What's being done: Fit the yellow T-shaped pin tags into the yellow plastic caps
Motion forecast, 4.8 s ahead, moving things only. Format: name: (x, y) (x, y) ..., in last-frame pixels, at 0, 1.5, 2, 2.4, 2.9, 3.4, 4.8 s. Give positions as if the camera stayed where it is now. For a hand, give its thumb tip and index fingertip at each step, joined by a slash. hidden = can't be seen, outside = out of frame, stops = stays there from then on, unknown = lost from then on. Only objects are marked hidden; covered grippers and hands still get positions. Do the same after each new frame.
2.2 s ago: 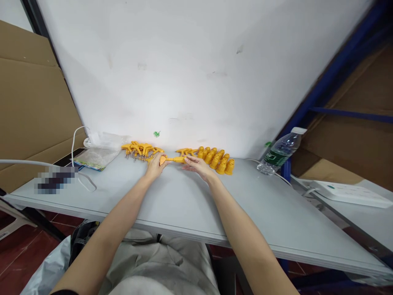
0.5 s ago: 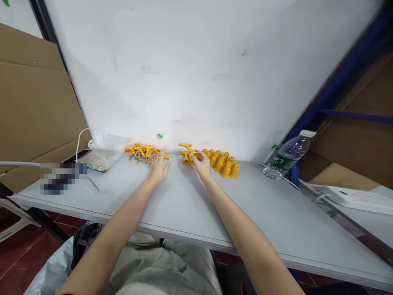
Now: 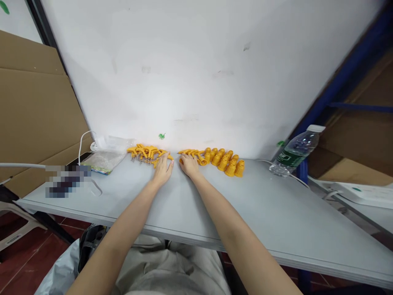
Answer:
yellow T-shaped pin tag: hidden (156, 162) (156, 162) (156, 158) (156, 140) (157, 157) (155, 158)
yellow plastic cap: (238, 172) hidden (203, 168) (199, 168) (192, 171) (185, 167) (181, 168)
left hand: (172, 161)/(171, 152) (179, 170)/(179, 160) (182, 167)/(185, 157) (163, 161)/(166, 159) (158, 146)/(159, 147) (163, 155)/(164, 155) (153, 154)/(158, 151)

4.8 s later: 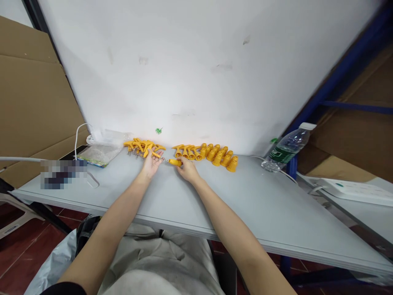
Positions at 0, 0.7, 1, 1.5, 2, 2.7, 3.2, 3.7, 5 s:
yellow T-shaped pin tag: (151, 152) (160, 156) (165, 159) stops
left hand: (149, 149)/(155, 146) (158, 150)/(165, 151) (166, 157)/(165, 148) (161, 160)/(164, 152) (162, 159)/(166, 152) (163, 159)/(167, 153) stops
right hand: (177, 167)/(175, 160) (180, 164)/(176, 157) (180, 163)/(179, 155) (178, 162)/(180, 157) (184, 151)/(181, 161) (184, 152)/(180, 157) (182, 155)/(180, 158) (182, 153)/(183, 162) (179, 153)/(179, 161)

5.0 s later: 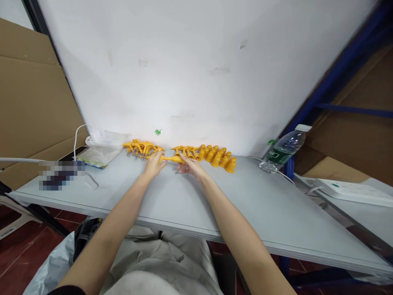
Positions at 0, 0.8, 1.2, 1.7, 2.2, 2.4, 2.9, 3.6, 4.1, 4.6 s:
yellow T-shaped pin tag: (164, 159) (165, 159) (166, 159) (167, 160) (166, 160) (166, 158) (173, 142) (173, 149) stops
yellow plastic cap: (179, 159) (179, 161) (180, 161) (181, 162) (180, 161) (180, 160) (183, 149) (173, 154) stops
left hand: (164, 161)/(165, 156) (165, 161)/(166, 155) (167, 165)/(166, 147) (168, 168)/(167, 147) (167, 165)/(165, 146) (167, 164)/(164, 145) (165, 164)/(164, 145) (165, 166)/(165, 147) stops
right hand: (179, 154)/(178, 162) (183, 153)/(180, 166) (182, 154)/(179, 163) (184, 154)/(183, 164) (182, 154)/(181, 164) (182, 153)/(178, 163) (176, 144)/(178, 147) (169, 153)/(172, 150) stops

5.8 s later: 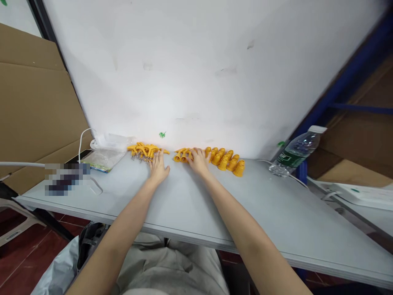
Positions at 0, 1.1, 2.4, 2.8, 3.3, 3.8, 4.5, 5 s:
yellow T-shaped pin tag: hidden hidden hidden (150, 152) (150, 150) (153, 152) (158, 156) (170, 163)
yellow plastic cap: (230, 167) hidden hidden (193, 166) (194, 166) (192, 165) (184, 163) (187, 162)
left hand: (167, 167)/(163, 149) (169, 169)/(167, 152) (160, 162)/(163, 158) (155, 155)/(158, 152) (156, 155)/(157, 145) unknown

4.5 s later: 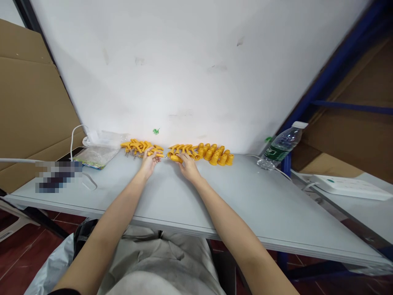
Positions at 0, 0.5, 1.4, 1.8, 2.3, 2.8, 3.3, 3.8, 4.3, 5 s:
yellow T-shaped pin tag: (152, 152) (163, 159) stops
left hand: (158, 150)/(154, 146) (165, 157)/(165, 151) (162, 159)/(165, 153) stops
right hand: (177, 162)/(173, 154) (180, 160)/(176, 152) (181, 152)/(180, 156) (183, 150)/(186, 164) (180, 159)/(179, 154) (179, 158)/(179, 158) (180, 157)/(180, 161) (181, 151)/(182, 163) (179, 160)/(178, 156) (179, 156)/(180, 161)

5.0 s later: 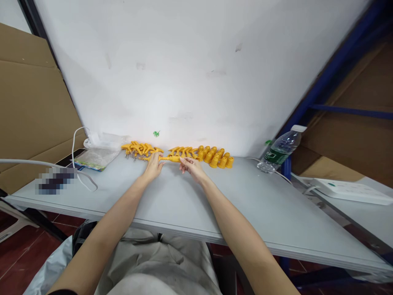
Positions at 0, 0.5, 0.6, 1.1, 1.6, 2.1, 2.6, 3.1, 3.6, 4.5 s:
yellow T-shaped pin tag: (163, 158) (162, 158) (162, 157) (163, 158) (163, 159) (163, 161) (177, 153) (171, 143) (166, 146) (169, 153)
yellow plastic cap: (176, 159) (177, 158) (177, 158) (180, 161) (180, 161) (179, 164) (190, 160) (179, 151) (164, 156) (165, 158)
left hand: (164, 162)/(163, 157) (163, 159)/(163, 156) (162, 159)/(163, 156) (162, 160)/(164, 156) (162, 160)/(165, 157) (163, 165)/(164, 156) (159, 166)/(159, 159) (156, 164)/(155, 158) stops
right hand: (179, 158)/(180, 163) (179, 154)/(179, 161) (178, 156)/(177, 160) (175, 163)/(175, 158) (174, 163)/(175, 161) (172, 164)/(175, 165) (192, 152)/(190, 157) (172, 146)/(176, 146) (163, 157)/(161, 154) (165, 158)/(166, 152)

